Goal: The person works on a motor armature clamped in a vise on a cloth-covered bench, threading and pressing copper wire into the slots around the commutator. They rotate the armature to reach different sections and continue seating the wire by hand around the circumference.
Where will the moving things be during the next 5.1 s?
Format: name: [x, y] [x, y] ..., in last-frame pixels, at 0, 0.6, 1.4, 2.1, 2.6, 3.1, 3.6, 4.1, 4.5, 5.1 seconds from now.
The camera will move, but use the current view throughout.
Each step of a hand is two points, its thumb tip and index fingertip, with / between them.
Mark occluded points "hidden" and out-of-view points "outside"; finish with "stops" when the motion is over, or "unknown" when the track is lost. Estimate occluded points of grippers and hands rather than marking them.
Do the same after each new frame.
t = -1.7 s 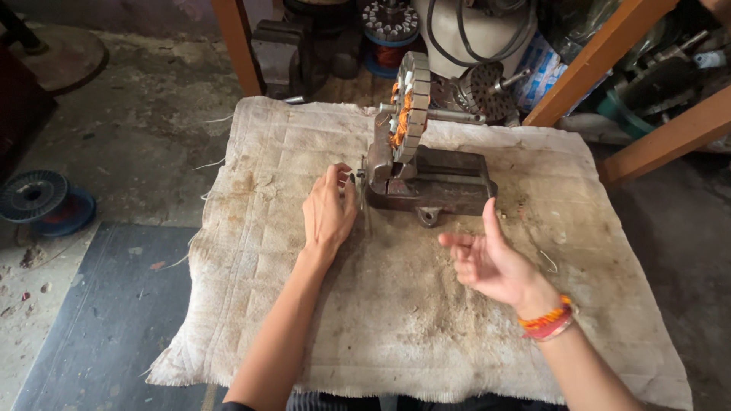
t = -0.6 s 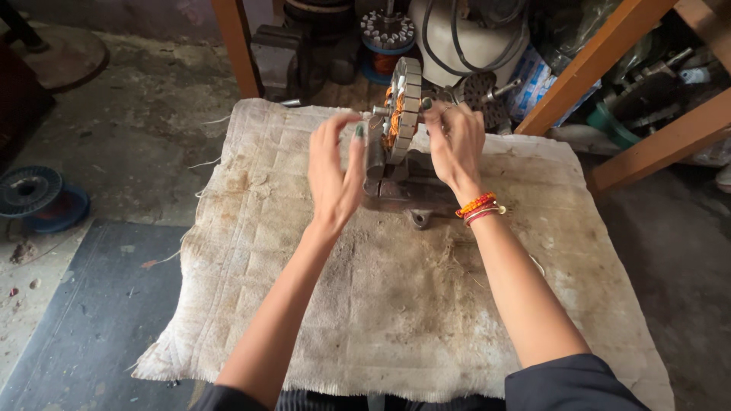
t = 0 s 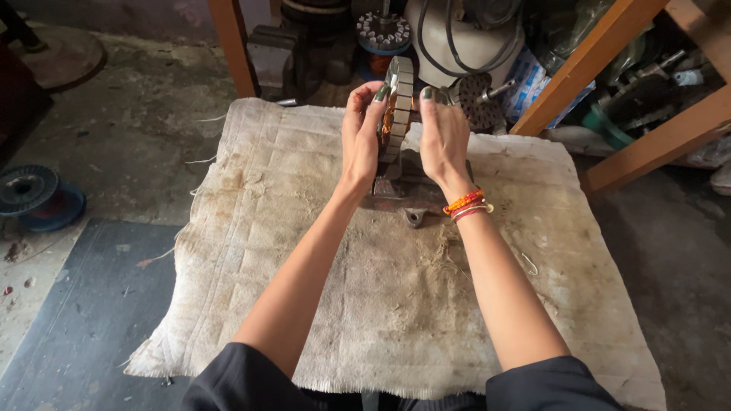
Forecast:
left hand: [379, 98]/[383, 88] [391, 104]/[381, 100] [385, 102]/[374, 104] [387, 100]/[370, 103] [386, 103]/[370, 105] [387, 102]/[370, 103] [283, 205]/[269, 169] [224, 317]/[211, 276] [223, 307]/[216, 267] [367, 86]/[365, 80]
right hand: [430, 96]/[417, 120] [420, 99]/[422, 129] [419, 102]/[420, 127] [417, 99]/[420, 130] [419, 101]/[421, 128] [418, 101]/[415, 118] [419, 102]/[424, 134] [414, 104]/[417, 126] [411, 100]/[416, 125] [411, 106]/[411, 126]

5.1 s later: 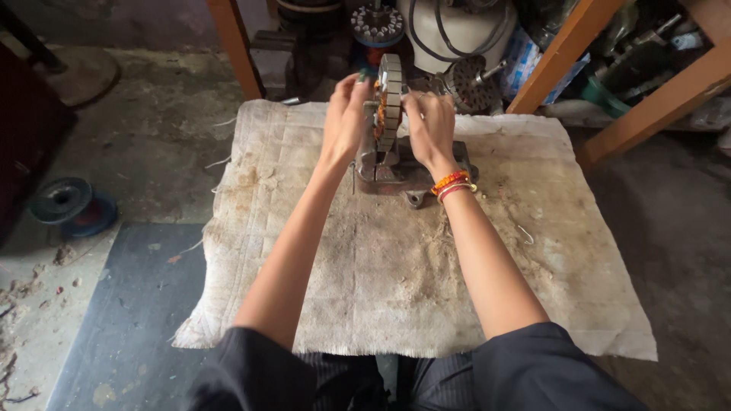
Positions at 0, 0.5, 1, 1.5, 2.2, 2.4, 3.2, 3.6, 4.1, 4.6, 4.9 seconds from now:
left hand: [364, 80]/[362, 74] [382, 96]/[374, 106] [370, 99]/[370, 106] [374, 119]/[379, 107] [469, 195]/[429, 140] [477, 202]/[459, 163] [460, 185]/[464, 169] [382, 100]/[385, 93] [353, 92]/[353, 79] [339, 136]/[344, 126] [356, 167]/[358, 150]
right hand: [407, 95]/[409, 114] [407, 94]/[405, 110] [424, 88]/[412, 81] [433, 129]/[427, 111] [472, 146]/[457, 128] [462, 136]/[449, 119] [438, 157]/[424, 150] [439, 112]/[433, 105] [424, 97]/[415, 91] [419, 101]/[412, 94] [426, 108]/[422, 98]

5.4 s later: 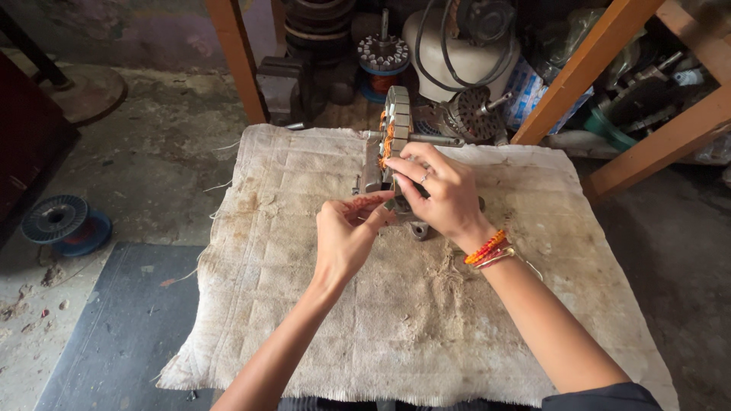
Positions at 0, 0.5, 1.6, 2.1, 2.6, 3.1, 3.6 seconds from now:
left hand: [383, 208]/[389, 191] [395, 203]/[401, 185] [387, 143]/[385, 140] [384, 144]/[375, 131] [380, 131]/[375, 123] [380, 129]/[376, 122] [367, 134]/[368, 119]
right hand: [399, 174]/[389, 163] [413, 158]/[406, 149] [402, 166]/[397, 156] [402, 165]/[396, 155] [418, 146]/[413, 138] [434, 138]/[429, 133] [447, 147]/[444, 143]

